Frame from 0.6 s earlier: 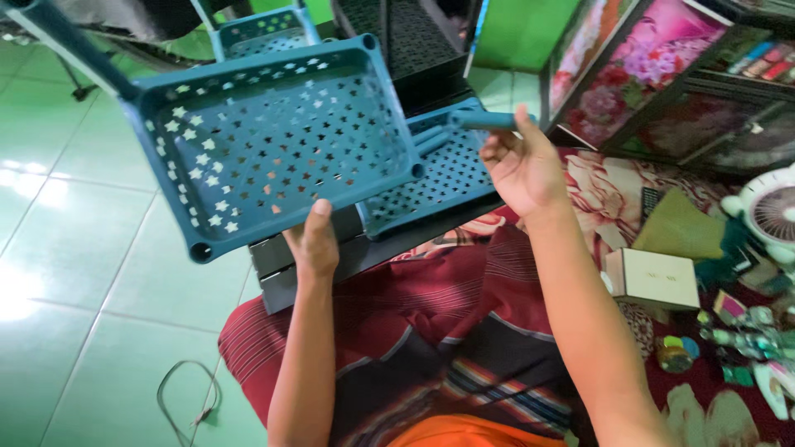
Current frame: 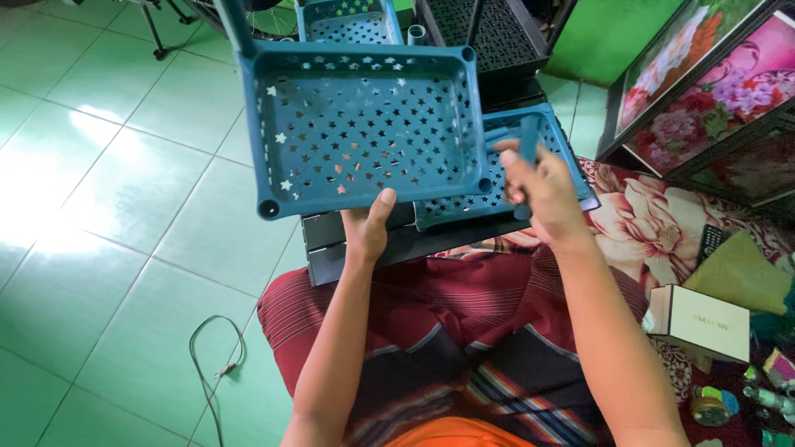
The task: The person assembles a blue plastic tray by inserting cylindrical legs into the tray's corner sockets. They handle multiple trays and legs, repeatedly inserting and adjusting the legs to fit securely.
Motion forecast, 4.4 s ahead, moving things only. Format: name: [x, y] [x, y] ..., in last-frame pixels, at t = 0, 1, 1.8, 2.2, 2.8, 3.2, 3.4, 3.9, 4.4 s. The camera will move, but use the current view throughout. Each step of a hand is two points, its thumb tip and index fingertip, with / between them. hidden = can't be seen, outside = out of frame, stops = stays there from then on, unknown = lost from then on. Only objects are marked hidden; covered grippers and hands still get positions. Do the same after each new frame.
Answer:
blue perforated plastic tray: [366, 127] [359, 132] [324, 118] [343, 123] [345, 130] [336, 128] [341, 130] [318, 125] [337, 135]
blue cylindrical plastic leg: [527, 161] [470, 188] [438, 217] [431, 218] [424, 216] [427, 201] stops
blue cylindrical plastic leg: [234, 22] hidden outside [441, 21] [442, 35] [418, 30] [424, 39] [396, 32] [414, 45]
left hand: [389, 193]/[362, 162] [221, 174]/[287, 152] [336, 206]/[360, 173] [351, 212]/[373, 180] [343, 202]/[365, 176] [345, 195]/[363, 166] [349, 200]/[367, 174] [343, 204]/[358, 173] [348, 197]/[365, 171]
right hand: [508, 161]/[499, 152] [453, 185]/[446, 173] [434, 237]/[442, 206] [432, 238]/[442, 197] [414, 242]/[442, 211] [402, 222]/[455, 193] [402, 229]/[457, 200] [417, 226]/[440, 169] [404, 218]/[460, 190]

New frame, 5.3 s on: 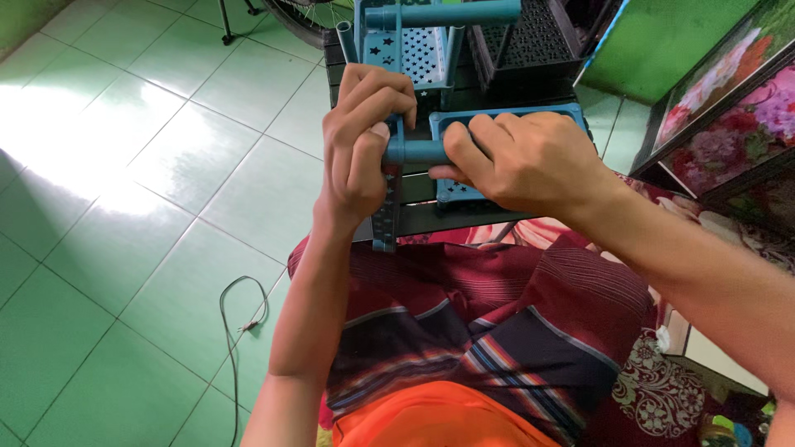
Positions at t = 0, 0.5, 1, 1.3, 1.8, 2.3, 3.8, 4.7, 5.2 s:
blue perforated plastic tray: [384, 87] [380, 84] [368, 90] [379, 93] [380, 92] [360, 127] [368, 148] [364, 157] [364, 155]
blue cylindrical plastic leg: [455, 153] [453, 152] [453, 154] [454, 163] [458, 168] [453, 219] [441, 250] [419, 257] [411, 254]
blue cylindrical plastic leg: [460, 14] [459, 5] [426, 8] [457, 15] [460, 9] [445, 26] [455, 61] [447, 71] [446, 67]
left hand: [382, 135]/[401, 120] [380, 135]/[398, 116] [374, 149]/[390, 127] [376, 149]/[394, 134] [382, 162]/[395, 137] [378, 223]/[388, 181] [357, 55]/[372, 65] [351, 47]/[362, 64] [368, 55]/[362, 56]
right hand: [434, 169]/[463, 133] [444, 191]/[474, 142] [446, 129]/[497, 136] [453, 159]/[488, 160] [455, 185]/[484, 177] [491, 57]/[509, 7] [472, 89]/[509, 71] [452, 99]/[498, 80] [441, 87]/[474, 72]

